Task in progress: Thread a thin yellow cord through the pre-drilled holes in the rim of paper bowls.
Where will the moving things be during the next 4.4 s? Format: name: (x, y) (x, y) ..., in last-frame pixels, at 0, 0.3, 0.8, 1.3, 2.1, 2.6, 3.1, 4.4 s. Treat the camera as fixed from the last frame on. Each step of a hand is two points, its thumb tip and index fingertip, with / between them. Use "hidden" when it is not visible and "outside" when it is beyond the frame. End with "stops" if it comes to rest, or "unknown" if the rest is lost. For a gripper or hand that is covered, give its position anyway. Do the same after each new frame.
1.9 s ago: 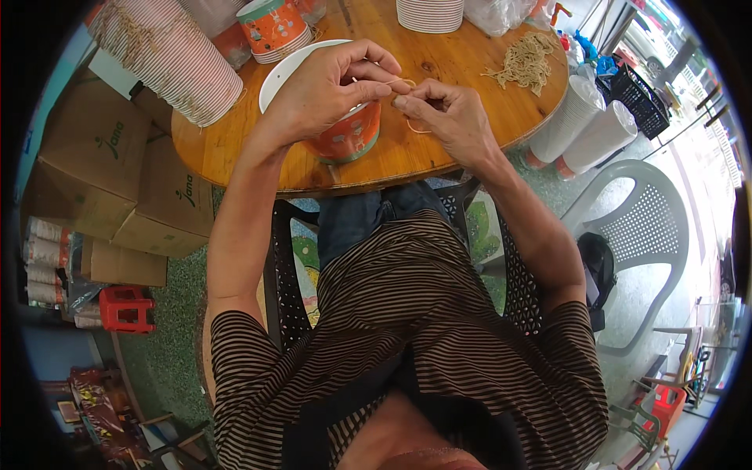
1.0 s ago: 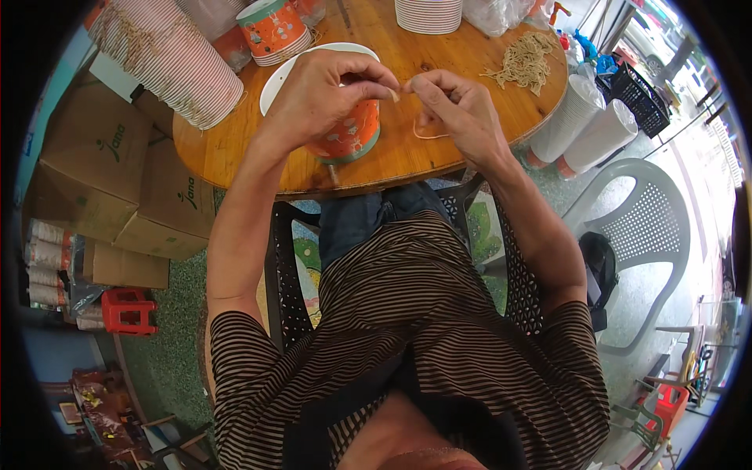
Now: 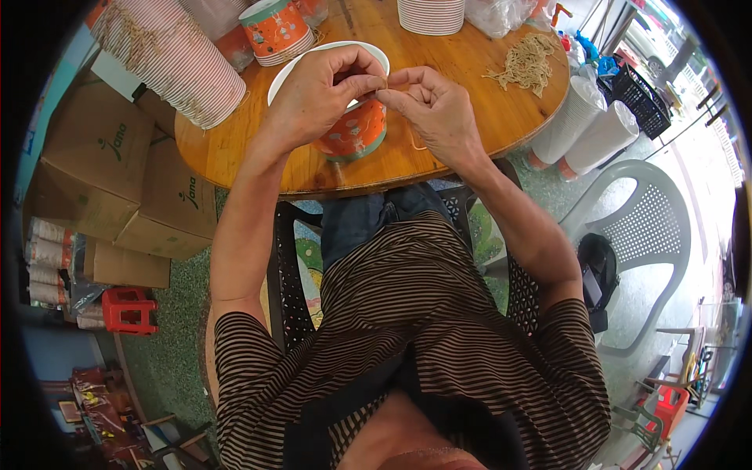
left hand: (379, 78)/(377, 81) (378, 79)/(375, 77) (374, 80)/(367, 75) (379, 79)/(375, 73) (382, 83)/(377, 75) (376, 86)/(379, 77) (375, 94)/(371, 99) (383, 91)/(373, 90)
right hand: (384, 94)/(386, 97) (388, 95)/(389, 95) (390, 92)/(390, 92) (394, 90)/(394, 92) (399, 92)/(398, 89) (395, 94)/(398, 87) (396, 95)/(393, 89) (398, 103)/(402, 102)

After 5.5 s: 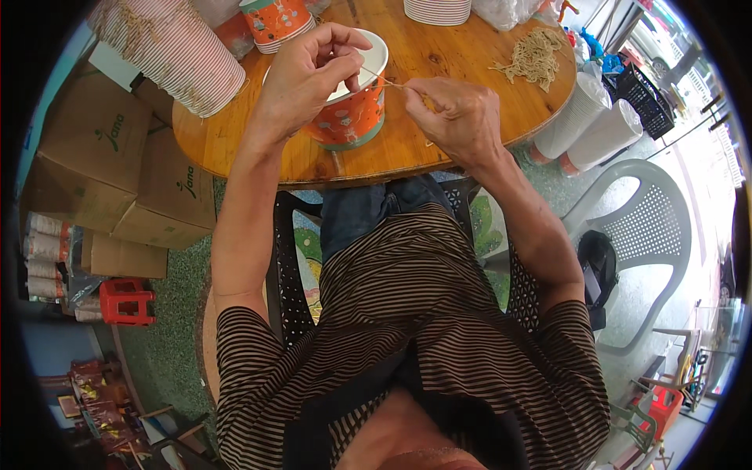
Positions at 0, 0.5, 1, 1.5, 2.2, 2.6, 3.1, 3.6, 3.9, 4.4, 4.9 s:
orange paper bowl: (338, 94) (355, 82) (355, 79) (355, 79) (356, 78) (360, 73) (338, 71) (354, 75) (352, 98) (346, 103) (305, 93)
thin yellow cord: (397, 85) (425, 75) (434, 83) (449, 75) (466, 95) (467, 108) (449, 94) (461, 76) (436, 57) (421, 109) (409, 94)
left hand: (361, 57)/(372, 45) (390, 73)/(388, 53) (415, 82)/(410, 76) (383, 76)/(385, 72) (394, 84)/(389, 69) (391, 77)/(401, 66) (325, 77)/(334, 66) (293, 97)/(308, 89) (248, 77)/(261, 44) (485, 171)/(500, 146) (394, 96)/(383, 53)
right hand: (413, 92)/(414, 95) (432, 72)/(424, 76) (441, 76)/(434, 78) (474, 79)/(476, 76) (495, 100)/(488, 95) (495, 112)/(488, 108) (548, 120)/(529, 100) (629, 111)/(618, 82) (607, 57)/(572, 33) (586, 31)/(558, 17) (562, 45)/(526, 38)

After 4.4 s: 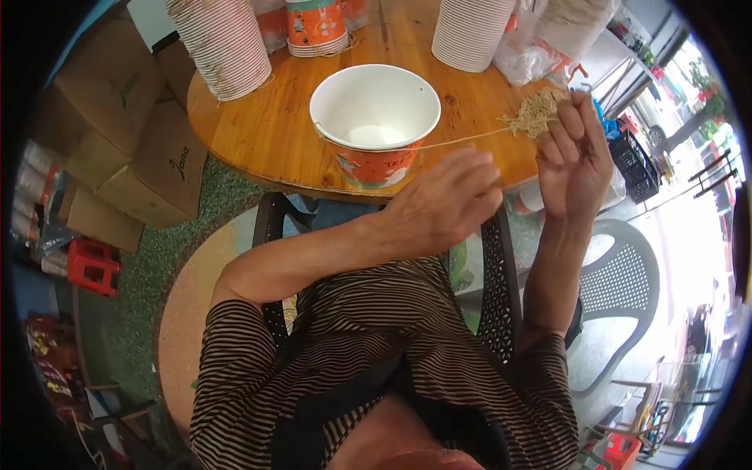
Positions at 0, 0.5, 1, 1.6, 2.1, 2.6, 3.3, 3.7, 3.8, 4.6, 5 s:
orange paper bowl: (375, 123) (339, 104) (406, 115) (415, 117) (424, 117) (421, 117) (419, 119) (415, 119) (415, 119) (406, 112) (415, 112)
thin yellow cord: (441, 145) (432, 129) (445, 94) (446, 103) (445, 120) (445, 120) (452, 120) (455, 121) (455, 120) (447, 111) (443, 105)
left hand: (482, 208)/(499, 189) (413, 127)/(414, 86) (358, 140)/(377, 126) (428, 144)/(430, 128) (434, 145)/(432, 131) (427, 147)/(434, 127) (439, 123)/(446, 118) (441, 128)/(440, 125) (442, 127)/(438, 125) (439, 103)/(433, 101) (445, 110)/(441, 101)
right hand: (592, 106)/(573, 91) (569, 114)/(542, 103) (544, 99)/(532, 90) (470, 159)/(466, 155) (461, 161)/(462, 159) (458, 156)/(460, 156) (453, 151)/(454, 151) (451, 149)/(453, 150) (451, 149)/(453, 150) (451, 137)/(461, 118) (447, 130)/(451, 124)

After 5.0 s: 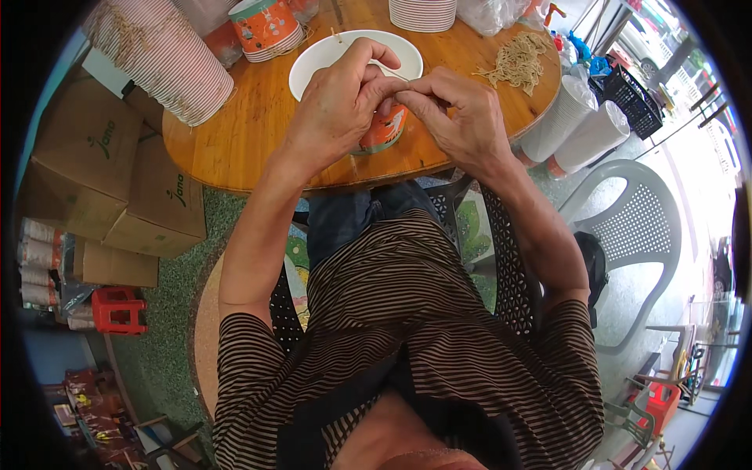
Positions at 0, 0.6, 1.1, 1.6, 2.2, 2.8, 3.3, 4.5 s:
thin yellow cord: (394, 74) (391, 67) (392, 66) (395, 58) (387, 66) (398, 67) (392, 63) (387, 68)
left hand: (397, 78)/(392, 70) (389, 96)/(396, 86) (388, 79)/(390, 76) (387, 84)/(385, 91) (388, 79)/(389, 86) (392, 106)/(398, 65) (384, 97)/(394, 79) (371, 94)/(372, 91)
right hand: (404, 99)/(409, 92) (433, 107)/(433, 100) (441, 119)/(430, 119) (428, 90)/(418, 82) (400, 99)/(399, 92) (401, 111)/(400, 107) (407, 100)/(404, 100) (394, 111)/(391, 106)

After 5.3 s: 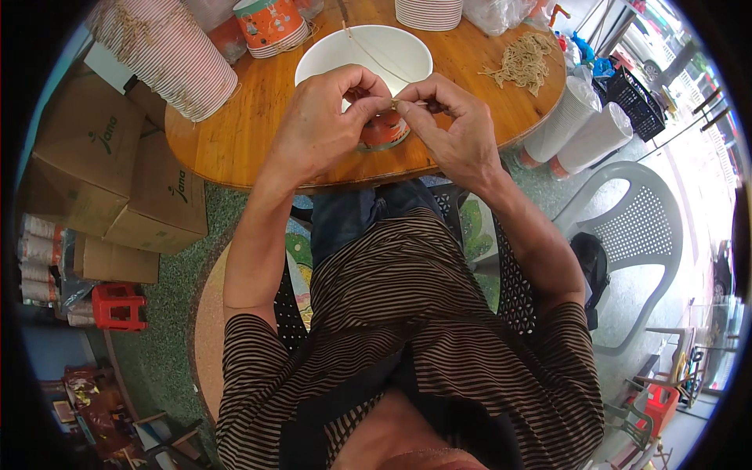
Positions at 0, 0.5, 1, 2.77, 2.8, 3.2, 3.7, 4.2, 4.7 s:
orange paper bowl: (368, 86) (367, 85) (374, 88) (381, 89) (380, 89) (388, 88) (397, 86) (388, 80) (399, 84)
thin yellow cord: (388, 70) (392, 67) (397, 66) (414, 71) (414, 71) (424, 65) (449, 66) (425, 67) (463, 88)
left hand: (384, 99)/(381, 99) (386, 93)/(386, 98) (393, 92)/(391, 97) (403, 94)/(406, 76) (407, 92)/(410, 75) (412, 90)/(407, 89) (390, 97)/(398, 91) (385, 85)/(401, 72) (363, 100)/(367, 91)
right hand: (403, 108)/(404, 101) (406, 109)/(403, 101) (405, 107)/(404, 100) (440, 81)/(426, 86) (441, 80)/(427, 85) (431, 93)/(429, 77) (464, 72)/(463, 73) (422, 144)/(409, 121) (491, 86)/(488, 78)

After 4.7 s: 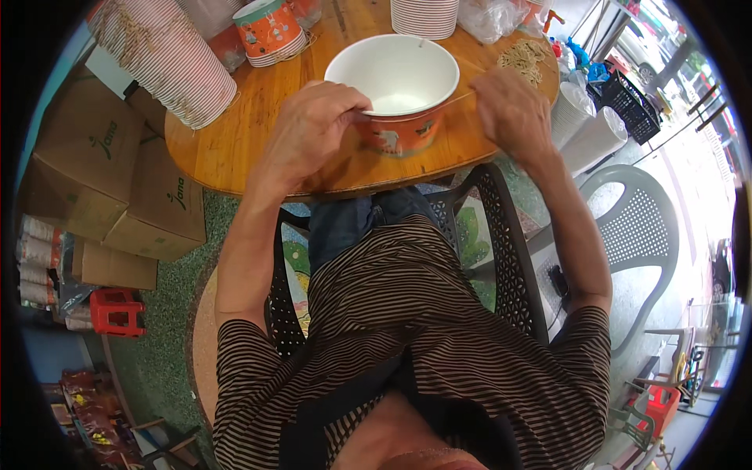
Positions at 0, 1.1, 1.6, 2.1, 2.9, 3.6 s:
orange paper bowl: (394, 94) (313, 79) outside (265, 17) (267, 24) (282, 24)
thin yellow cord: (456, 98) hidden hidden (283, 35) hidden hidden
left hand: (359, 111)/(362, 102) (251, 69)/(261, 64) (275, 96)/(273, 95) (285, 97)/(282, 92) (259, 64)/(254, 67) (272, 61)/(267, 58)
right hand: (483, 95)/(481, 87) (366, 75)/(360, 49) outside outside outside outside

